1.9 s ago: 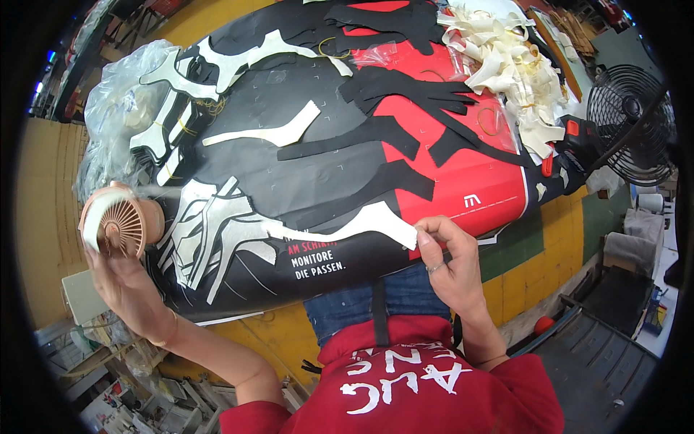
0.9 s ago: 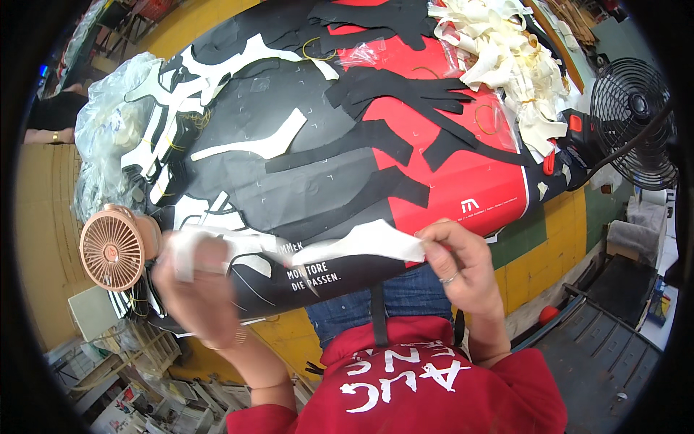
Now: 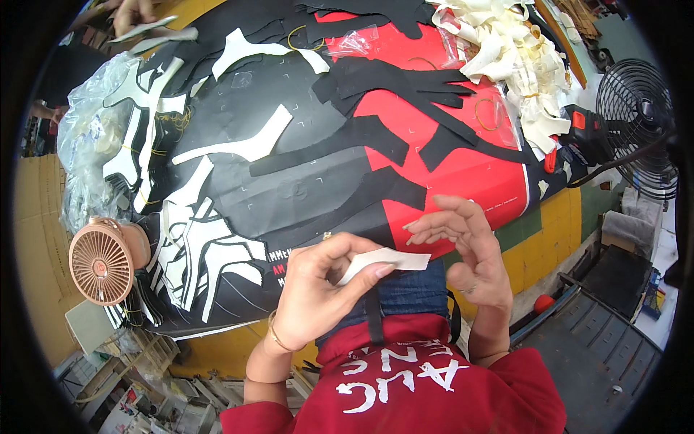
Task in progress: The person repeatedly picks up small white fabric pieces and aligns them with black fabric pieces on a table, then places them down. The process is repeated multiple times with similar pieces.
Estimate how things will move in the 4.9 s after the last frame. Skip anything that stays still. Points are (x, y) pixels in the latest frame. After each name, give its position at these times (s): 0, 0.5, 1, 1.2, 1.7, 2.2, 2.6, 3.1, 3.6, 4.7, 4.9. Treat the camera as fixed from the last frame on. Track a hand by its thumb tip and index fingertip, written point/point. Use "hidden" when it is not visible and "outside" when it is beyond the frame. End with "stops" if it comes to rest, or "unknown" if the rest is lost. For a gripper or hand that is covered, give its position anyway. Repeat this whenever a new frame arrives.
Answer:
white curved fabric piece: (380, 258) (383, 190) (382, 189) (381, 190) (386, 191) (386, 192) (375, 188) (375, 192) (377, 191) (365, 212) (360, 215)
left hand: (382, 265)/(377, 247) (360, 214)/(366, 195) (362, 222)/(371, 197) (362, 224)/(372, 196) (362, 231)/(372, 198) unknown
right hand: (430, 263)/(428, 207) (402, 196)/(418, 165) (402, 189)/(423, 164) (402, 191)/(424, 163) (419, 200)/(440, 165) (420, 201)/(438, 179) (378, 239)/(386, 193) (373, 245)/(367, 202) (359, 252)/(367, 205) (358, 259)/(361, 210) (360, 258)/(360, 209)

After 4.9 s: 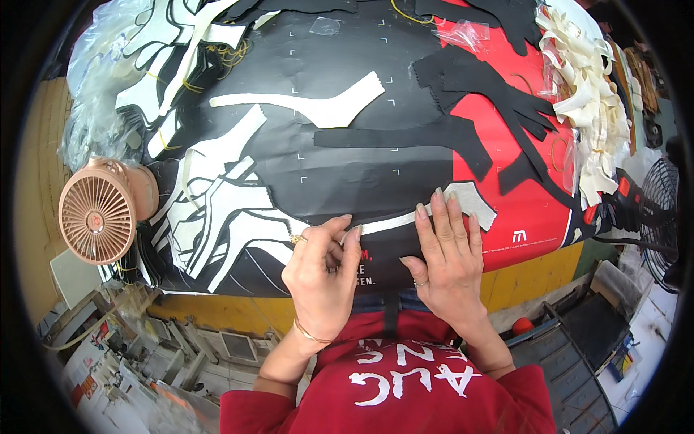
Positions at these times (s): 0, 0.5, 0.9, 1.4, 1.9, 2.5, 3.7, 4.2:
white curved fabric piece: (418, 215) (413, 216) (413, 215) (426, 208) (427, 206) (448, 196) (445, 189) (450, 191)
black curved fabric piece: (410, 212) (410, 212) (410, 212) (410, 212) (423, 205) (448, 195) (444, 186) (446, 186)
left hand: (354, 233)/(345, 219) (346, 232)/(333, 214) (343, 227)/(335, 226) (355, 240)/(354, 244) (356, 236)/(353, 232) (354, 216)/(346, 205) (347, 216)/(351, 191) (369, 227)/(369, 201)

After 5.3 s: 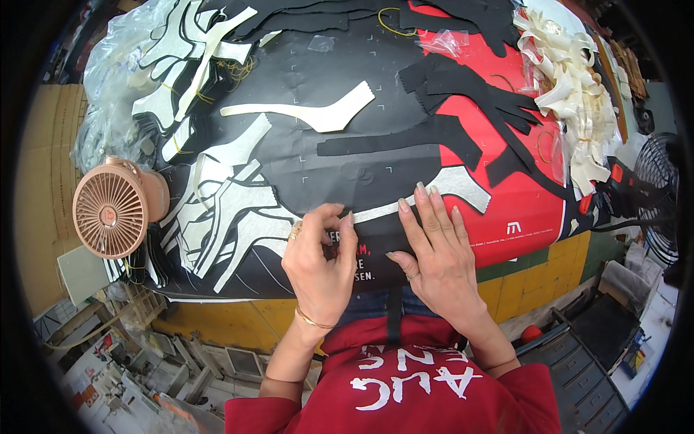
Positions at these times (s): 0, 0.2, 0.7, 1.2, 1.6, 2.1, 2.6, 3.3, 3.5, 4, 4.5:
white curved fabric piece: (442, 182) (442, 184) (442, 184) (443, 184) (439, 181) (433, 227) hidden hidden hidden hidden hidden
black curved fabric piece: (438, 175) (438, 175) (438, 175) (438, 175) (438, 175) (433, 221) hidden hidden hidden hidden hidden
black curved fabric piece: (429, 130) (429, 130) (429, 130) (429, 130) (429, 130) (429, 130) (432, 175) (429, 209) (432, 208) (442, 204) (442, 204)
white curved fabric piece: hidden hidden hidden hidden hidden hidden hidden hidden hidden (288, 35) (420, 197)
cream paper-backed fabric piece: (327, 118) (327, 118) (327, 118) (327, 118) (327, 118) (327, 118) (327, 118) (348, 118) (338, 116) stops
left hand: (346, 220)/(337, 210) (348, 222)/(338, 209) (350, 220)/(340, 207) (333, 249)/(340, 221) (368, 241)/(372, 206) (379, 244)/(373, 230) (273, 267)/(271, 263) (350, 134)/(346, 117) (280, 69)/(265, 58) (250, 80)/(244, 53) (395, 256)/(389, 240)
right hand: (391, 254)/(401, 203) (391, 255)/(402, 203) (391, 256)/(403, 202) (392, 254)/(399, 204) (382, 244)/(385, 207) (472, 229)/(482, 206) (420, 226)/(438, 187) (454, 237)/(465, 212) (452, 236)/(461, 213) (461, 243)/(468, 199) (428, 239)/(445, 209)

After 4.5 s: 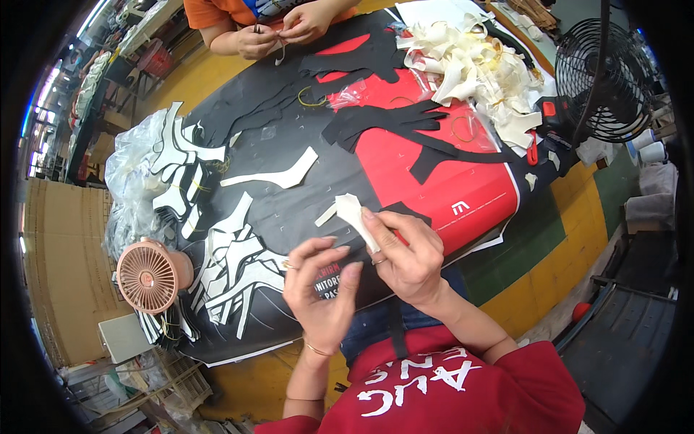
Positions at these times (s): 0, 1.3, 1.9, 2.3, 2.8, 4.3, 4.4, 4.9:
white curved fabric piece: (349, 209) (383, 199) (389, 192) (390, 190) (392, 191) (387, 265) (394, 249) (397, 218)
left hand: (353, 260)/(341, 247) (373, 249)/(374, 241) (374, 249)/(375, 239) (375, 249)/(376, 238) (379, 248)/(381, 239) (386, 276)/(379, 258) (383, 265)/(376, 248) (381, 233)/(380, 226)
right hand: (375, 240)/(365, 209) (387, 250)/(388, 242) (387, 250)/(389, 245) (387, 250)/(389, 245) (391, 247)/(394, 244) (408, 266)/(405, 247) (414, 252)/(419, 233) (413, 225)/(419, 221)

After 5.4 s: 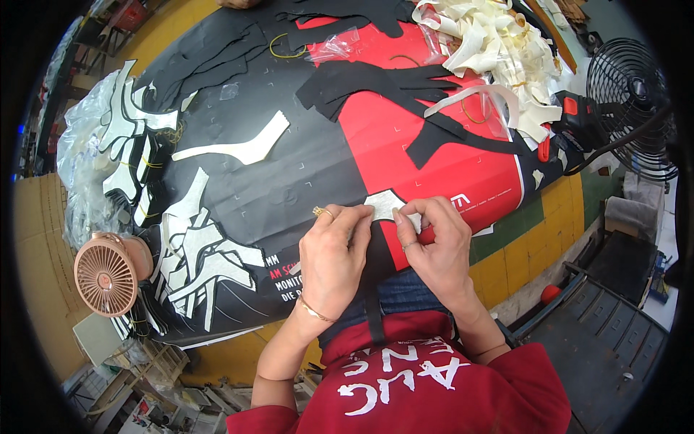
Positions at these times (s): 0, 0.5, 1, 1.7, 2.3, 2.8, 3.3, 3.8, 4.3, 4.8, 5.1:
left hand: (366, 218)/(365, 210) (370, 218)/(370, 209) (315, 242)/(309, 233) (306, 244)/(295, 238) (294, 252)/(283, 243) (301, 249)/(294, 249) (304, 251)/(299, 253) (296, 255)/(289, 252) (305, 255)/(299, 251) (306, 257)/(302, 260) (296, 253)/(294, 259)
right hand: (401, 213)/(411, 209) (431, 216)/(429, 189) (394, 237)/(380, 204) (395, 234)/(380, 204) (394, 235)/(378, 206) (326, 242)/(325, 235) (337, 268)/(318, 257) (338, 267)/(315, 257) (334, 270)/(319, 256) (361, 260)/(353, 238) (357, 261)/(349, 225)

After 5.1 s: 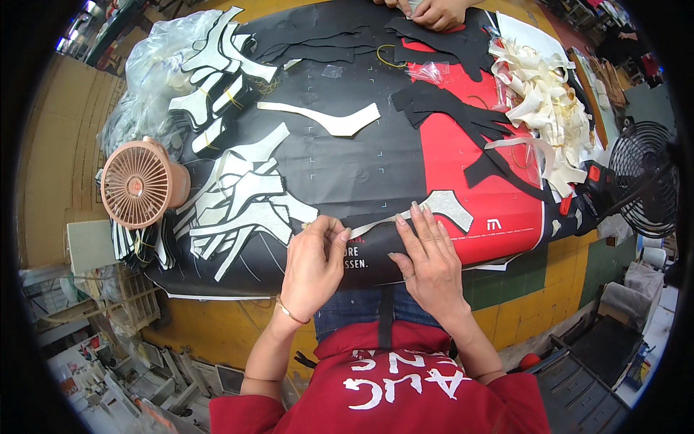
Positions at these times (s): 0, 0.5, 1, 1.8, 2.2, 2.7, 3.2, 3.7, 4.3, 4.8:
black curved fabric piece: (425, 197) (425, 197) (425, 197) (426, 196) (400, 194) hidden hidden hidden hidden hidden
white curved fabric piece: (438, 203) (438, 202) (438, 202) (439, 202) (410, 202) hidden hidden hidden hidden hidden
translucent backing paper: (536, 143) (536, 143) (536, 143) (536, 143) (536, 143) (540, 148) (434, 219) (347, 236) (391, 237) (440, 238)
left hand: (345, 227)/(340, 233) (341, 223)/(334, 227) (342, 224)/(335, 226) (344, 254)/(349, 223) (367, 240)/(351, 211) (300, 242)/(296, 231) (412, 250)/(414, 211) (339, 244)/(341, 240) (368, 237)/(379, 247) (435, 253)/(441, 252)

